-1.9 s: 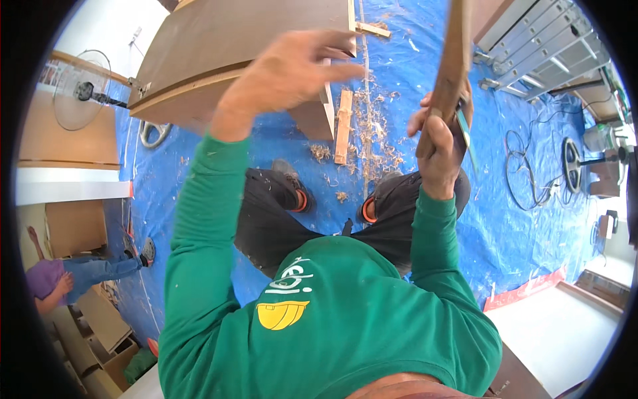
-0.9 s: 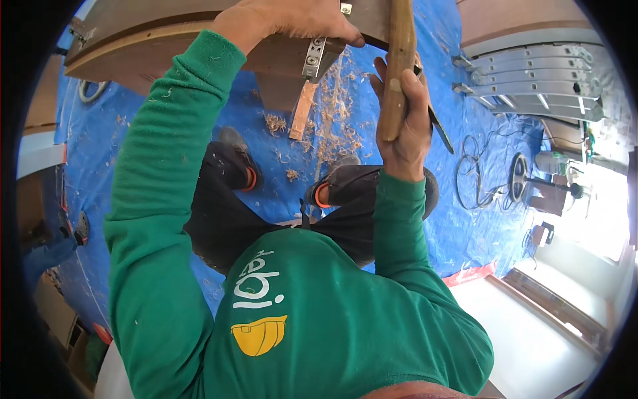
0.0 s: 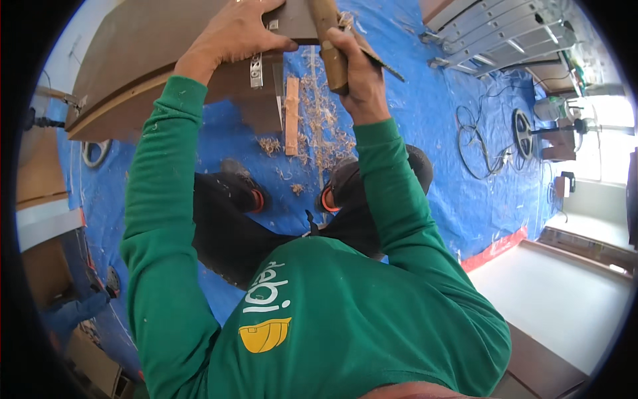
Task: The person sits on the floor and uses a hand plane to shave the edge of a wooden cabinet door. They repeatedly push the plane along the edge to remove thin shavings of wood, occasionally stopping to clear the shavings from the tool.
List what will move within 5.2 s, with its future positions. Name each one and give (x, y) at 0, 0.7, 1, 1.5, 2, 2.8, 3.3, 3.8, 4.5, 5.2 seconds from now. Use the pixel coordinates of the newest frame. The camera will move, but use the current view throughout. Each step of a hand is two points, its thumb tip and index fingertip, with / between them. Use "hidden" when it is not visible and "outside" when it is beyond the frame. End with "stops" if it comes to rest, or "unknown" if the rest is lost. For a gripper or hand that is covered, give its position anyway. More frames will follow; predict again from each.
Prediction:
wooden hand plane: (332, 28) (328, 30) (335, 42) (327, 20) outside (332, 14) (333, 24) (382, 150) (425, 81) (332, 6)
left hand: (291, 43)/outside (288, 48)/outside (291, 46)/outside (291, 46)/outside (285, 49)/outside (284, 50)/outside (288, 51)/(284, 0) (348, 131)/(395, 96) (365, 91)/(349, 61) (249, 48)/(240, 14)
right hand: (338, 39)/(335, 32) (332, 37)/(332, 25) (338, 47)/(337, 33) (332, 29)/(332, 16) outside (332, 24)/(328, 24) (340, 32)/(335, 22) (407, 163)/(378, 137) (397, 121)/(384, 109) (329, 12)/(332, 5)

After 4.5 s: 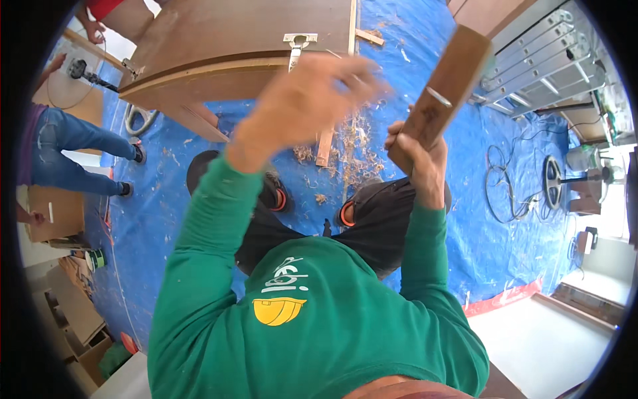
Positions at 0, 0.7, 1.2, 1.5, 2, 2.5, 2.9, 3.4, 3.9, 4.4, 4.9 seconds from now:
wooden hand plane: (439, 100) (361, 26) (363, 33) (362, 33) (369, 40) (355, 38) (354, 32) (383, 50) (353, 32) (352, 16) (356, 17)
left hand: (376, 101)/(368, 76) (285, 57)/(280, 26) (286, 54)/(277, 27) (285, 56)/(277, 27) (279, 57)/(276, 28) (275, 58)/(277, 30) (276, 59)/(277, 30) (269, 57)/(274, 28) (274, 63)/(275, 34) (277, 61)/(275, 34) (276, 58)/(277, 30)
right hand: (408, 134)/(400, 125) (357, 31)/(362, 26) (361, 45)/(367, 45) (354, 46)/(364, 39) (364, 56)/(374, 45) (347, 48)/(371, 36) (345, 61)/(369, 48) (373, 55)/(388, 51) (342, 52)/(353, 36) (344, 34)/(364, 23) (348, 37)/(367, 30)

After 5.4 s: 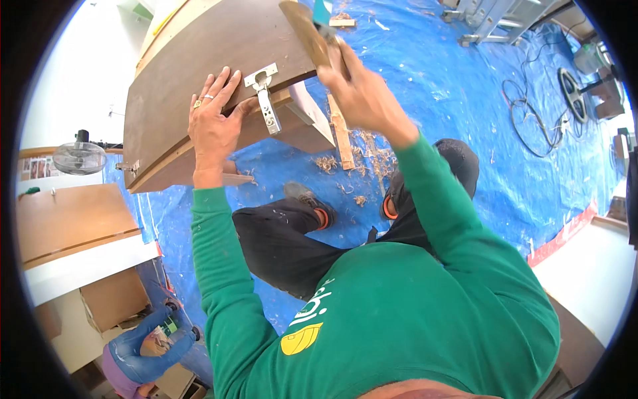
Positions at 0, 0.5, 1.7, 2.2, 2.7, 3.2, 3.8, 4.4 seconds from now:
wooden hand plane: (317, 48) (393, 74) (315, 7) (328, 38) (325, 30) (409, 112) (414, 73) (190, 5)
left hand: (252, 100)/(239, 73) (283, 75)/(275, 42) (303, 82)/(278, 43) (303, 79)/(276, 40) (305, 77)/(274, 39) (301, 79)/(286, 39) (219, 79)/(206, 59) (204, 107)/(179, 95)
right hand: (322, 67)/(344, 45) (394, 81)/(395, 72) (315, 28)/(320, 8) (334, 63)/(330, 38) (332, 54)/(340, 36) (412, 134)/(415, 113) (416, 115)/(429, 82) (194, 10)/outside

